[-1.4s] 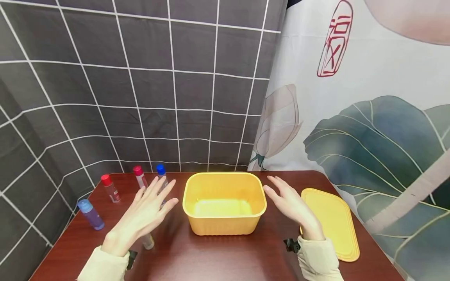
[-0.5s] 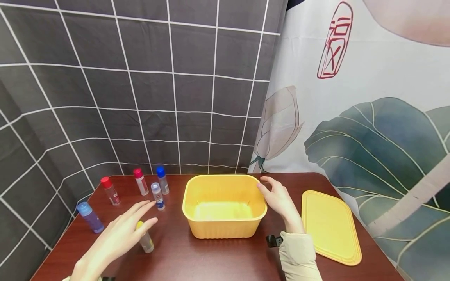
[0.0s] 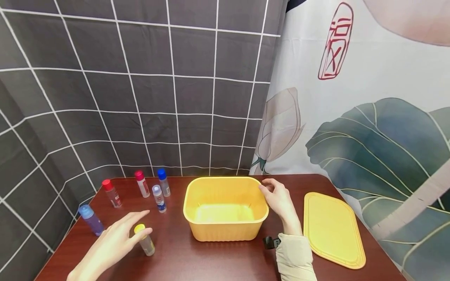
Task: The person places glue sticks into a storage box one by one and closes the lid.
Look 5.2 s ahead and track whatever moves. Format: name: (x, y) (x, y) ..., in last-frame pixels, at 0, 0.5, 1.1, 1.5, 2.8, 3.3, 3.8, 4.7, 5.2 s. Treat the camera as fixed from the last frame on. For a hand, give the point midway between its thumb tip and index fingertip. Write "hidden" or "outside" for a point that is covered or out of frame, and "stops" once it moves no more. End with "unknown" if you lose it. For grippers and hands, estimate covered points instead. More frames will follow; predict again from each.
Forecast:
yellow-capped glue stick: (144, 240) (144, 240) (144, 239) (146, 234) (189, 185) (212, 183) (228, 187) (246, 201) (248, 202)
left hand: (153, 223) (148, 230) (149, 234) (150, 228) (195, 181) (221, 177) (234, 183) (254, 196) (258, 196)

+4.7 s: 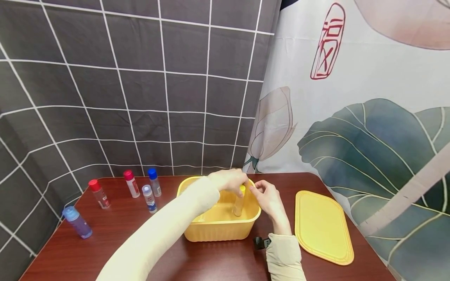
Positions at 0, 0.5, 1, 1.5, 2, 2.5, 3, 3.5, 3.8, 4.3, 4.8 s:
left hand: (247, 195) (250, 195) (250, 198) (251, 197) (244, 186) (212, 177) (170, 177) (152, 181) (150, 184) (152, 190) (152, 190)

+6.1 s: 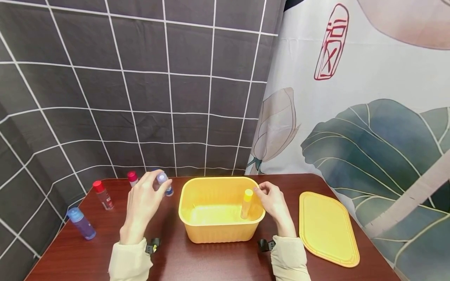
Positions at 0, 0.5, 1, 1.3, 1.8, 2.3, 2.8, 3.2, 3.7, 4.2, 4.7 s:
clear-capped glue stick with blue label: (165, 185) (175, 182) (184, 185) (194, 190) (209, 192) (222, 194) (232, 196) (235, 202) stops
left hand: (168, 178) (179, 178) (189, 181) (200, 184) (218, 188) (231, 193) (239, 194) (242, 197) (243, 198) (244, 200) (247, 200)

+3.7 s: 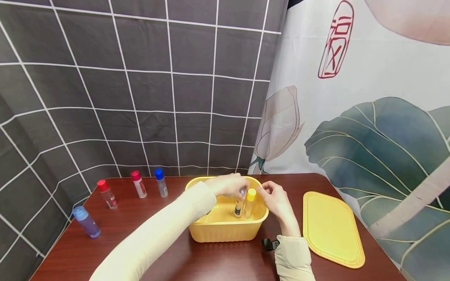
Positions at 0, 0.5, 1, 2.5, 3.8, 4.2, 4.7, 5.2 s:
left hand: (246, 198) (247, 199) (249, 199) (195, 184) (95, 197) (82, 205) (79, 212) (81, 212)

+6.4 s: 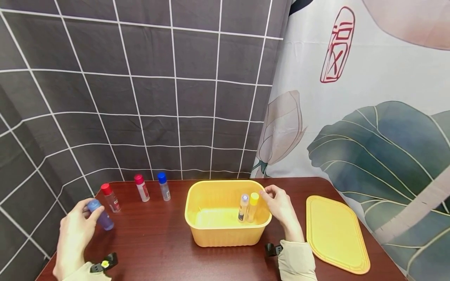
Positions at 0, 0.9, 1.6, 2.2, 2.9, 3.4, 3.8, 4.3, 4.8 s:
purple glue stick with light blue cap: (101, 215) (126, 196) (156, 192) (168, 191) (209, 186) (225, 193) (229, 197) (231, 202) (233, 205)
left hand: (96, 205) (124, 187) (157, 184) (171, 182) (216, 178) (232, 186) (234, 193) (237, 198) (238, 200)

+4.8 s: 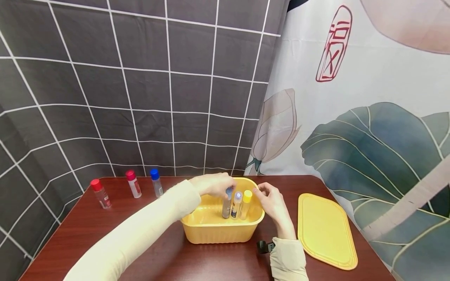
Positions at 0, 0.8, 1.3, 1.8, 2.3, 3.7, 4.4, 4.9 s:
left hand: (232, 198) (234, 200) (235, 200) (227, 180) (191, 166) (158, 174) (157, 175) (160, 169)

